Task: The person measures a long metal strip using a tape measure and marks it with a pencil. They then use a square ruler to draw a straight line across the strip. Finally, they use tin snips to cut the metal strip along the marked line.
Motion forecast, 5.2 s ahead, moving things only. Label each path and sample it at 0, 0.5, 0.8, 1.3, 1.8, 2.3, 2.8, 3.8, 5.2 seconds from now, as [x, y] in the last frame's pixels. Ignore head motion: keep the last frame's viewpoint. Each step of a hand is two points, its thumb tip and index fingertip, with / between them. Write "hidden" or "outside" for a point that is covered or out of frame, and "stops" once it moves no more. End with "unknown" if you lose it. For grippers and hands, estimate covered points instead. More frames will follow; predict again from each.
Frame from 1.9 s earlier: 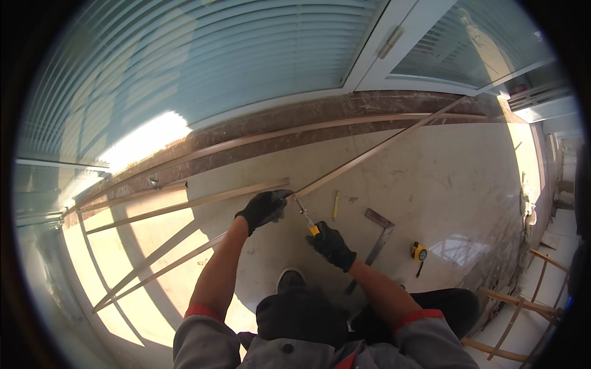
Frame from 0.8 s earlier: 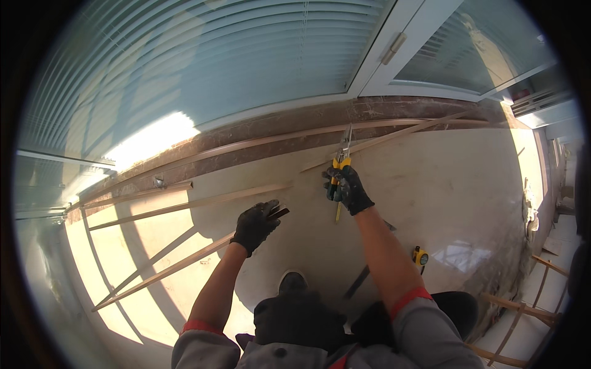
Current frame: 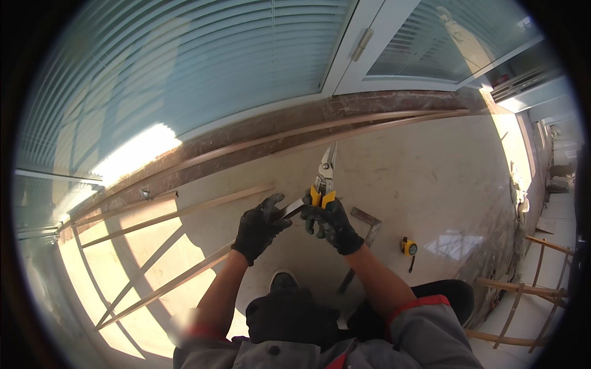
yellow-handled tin snips: [324, 187] [335, 200] [328, 202] [331, 205] [332, 202] [327, 225] [320, 229] stops
long copper-colored metal strip: [209, 262] [203, 265] [208, 275] [202, 289] [200, 284] [196, 272] stops
left hand: [289, 224]/[281, 200] [279, 225]/[273, 212] [292, 236]/[289, 218] [293, 247]/[296, 232] [285, 243]/[283, 231] [289, 216]/[286, 198] [292, 214]/[289, 193] [289, 213]/[293, 199] [287, 212]/[288, 198]
right hand: [308, 207]/[306, 197] [324, 213]/[318, 206] [318, 216]/[308, 207] [319, 227]/[300, 210] [325, 227]/[305, 197] [321, 246]/[321, 223] [315, 249]/[320, 223] stops

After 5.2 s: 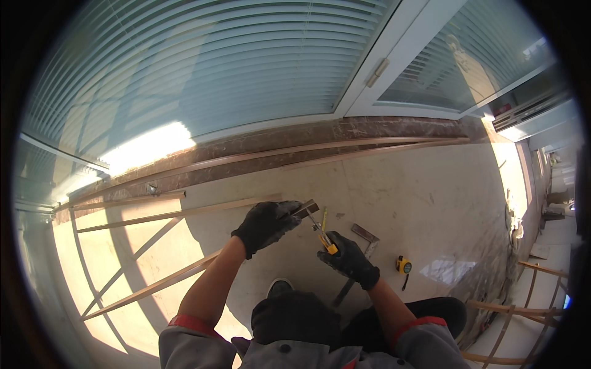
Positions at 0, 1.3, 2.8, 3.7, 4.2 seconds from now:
left hand: [297, 220]/[298, 207] [300, 220]/[299, 205] [297, 219]/[297, 203] [290, 215]/[289, 202] [286, 215]/[286, 203]

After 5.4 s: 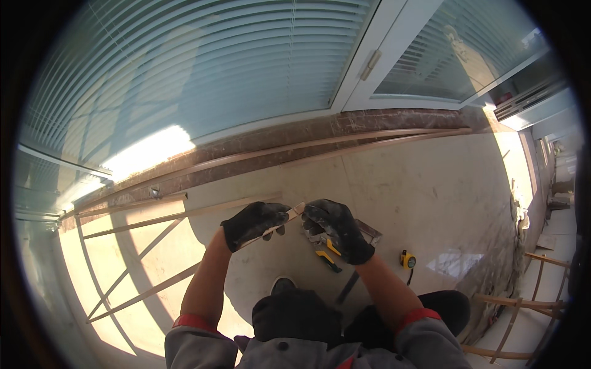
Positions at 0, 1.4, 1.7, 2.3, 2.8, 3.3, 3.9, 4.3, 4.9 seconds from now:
yellow-handled tin snips: [323, 247] [325, 246] [329, 238] [237, 299] [259, 289] [248, 312] [286, 304] [313, 306] [302, 322]
long copper-colored metal strip: [187, 273] [167, 296] [167, 312] [180, 357] [175, 355] [176, 364] [170, 355] [179, 342] [191, 340]
left hand: [286, 216]/[291, 217] [220, 276]/[225, 263] [219, 297]/[224, 281] [233, 345]/[242, 324] [250, 340]/[260, 327] [233, 357]/[244, 347] [225, 348]/[225, 333] [231, 340]/[228, 325] [232, 349]/[233, 334]
right hand: [313, 210]/[306, 214] [332, 259]/[335, 244] [336, 251]/[338, 239] [253, 320]/[258, 318] [270, 309]/[277, 306] [267, 331]/[254, 317] [311, 316]/[284, 302] [335, 313]/[310, 302] [317, 330]/[305, 318]

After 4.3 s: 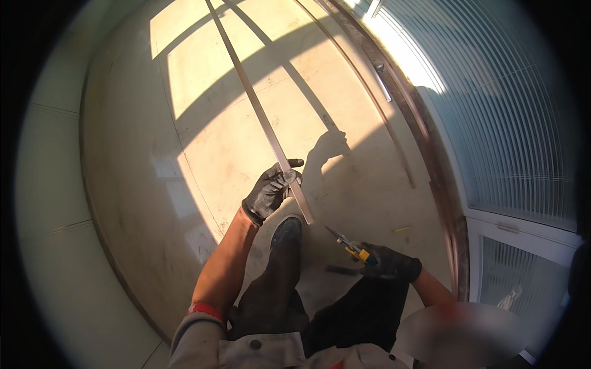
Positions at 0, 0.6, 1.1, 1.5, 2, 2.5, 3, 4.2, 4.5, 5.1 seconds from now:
yellow-handled tin snips: [354, 249] [345, 248] [339, 244] [340, 240] [340, 241] [339, 240] [340, 240] stops
long copper-colored metal strip: [256, 104] [264, 121] [264, 119] [265, 118] [264, 117] [264, 116] stops
left hand: [291, 174]/[301, 166] [276, 177]/[289, 173] [273, 171]/[292, 169] [273, 169]/[291, 166] [275, 169]/[290, 166] [275, 169]/[290, 168] [276, 169]/[290, 168] stops
right hand: [361, 273]/[352, 245] [354, 265]/[341, 247] [349, 260]/[336, 242] [351, 260]/[337, 240] [350, 261]/[339, 242] [348, 260]/[339, 244] [348, 260]/[341, 243] [349, 259]/[340, 236] stops

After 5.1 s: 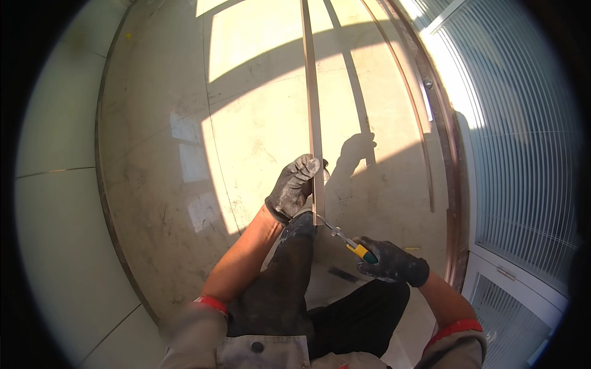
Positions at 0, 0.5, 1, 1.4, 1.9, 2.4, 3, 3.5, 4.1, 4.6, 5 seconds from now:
yellow-handled tin snips: [353, 244] [352, 246] [351, 247] [351, 249] [348, 247] [351, 239] [337, 231] stops
long copper-colored metal strip: [313, 101] [315, 101] [317, 100] [317, 101] [319, 100] [320, 101] [351, 99] [388, 109] [427, 150] [427, 156] [424, 155]
left hand: [314, 161]/[324, 165] [315, 161]/[325, 164] [316, 160]/[326, 163] [317, 162]/[325, 164] [317, 162]/[326, 164] [318, 163]/[330, 164] [360, 191]/[364, 182] [393, 205]/[398, 196] [423, 217]/[426, 211] [418, 229]/[421, 224] [414, 235]/[416, 232]
right hand: [358, 266]/[356, 242] [357, 266]/[355, 244] [354, 266]/[356, 250] [349, 271]/[356, 252] [349, 267]/[354, 247] [348, 255]/[353, 249] [355, 243]/[357, 237] [396, 248]/[398, 244] [425, 264]/[421, 255] [423, 266]/[420, 260] [420, 266]/[417, 258]

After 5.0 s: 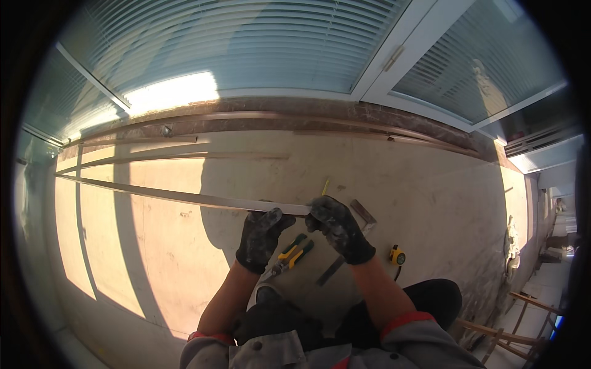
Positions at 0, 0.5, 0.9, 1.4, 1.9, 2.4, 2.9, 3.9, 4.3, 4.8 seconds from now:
yellow-handled tin snips: [287, 258] [287, 258] [291, 264] [312, 218] [298, 224] [296, 228] [304, 227] [311, 238] [313, 236] [315, 234]
long copper-colored metal strip: [187, 197] [181, 200] [168, 200] [167, 200] [167, 195] [167, 191] [167, 185] [182, 184] [193, 183] [195, 183]
left hand: [275, 213]/[276, 206] [271, 214]/[274, 208] [250, 213]/[254, 205] [249, 209]/[257, 212] [247, 201]/[259, 205] [248, 198]/[258, 208] [253, 191]/[265, 198] [282, 193]/[285, 187] [294, 193]/[300, 186] [297, 194]/[303, 189]
right hand: [318, 207]/[308, 208] [294, 251]/[295, 230] [299, 265]/[299, 256] [305, 230]/[303, 235] [282, 236]/[279, 233] [275, 245]/[275, 239] [290, 254]/[291, 228] [299, 256]/[302, 244] [298, 254]/[305, 241] [301, 251]/[308, 237]

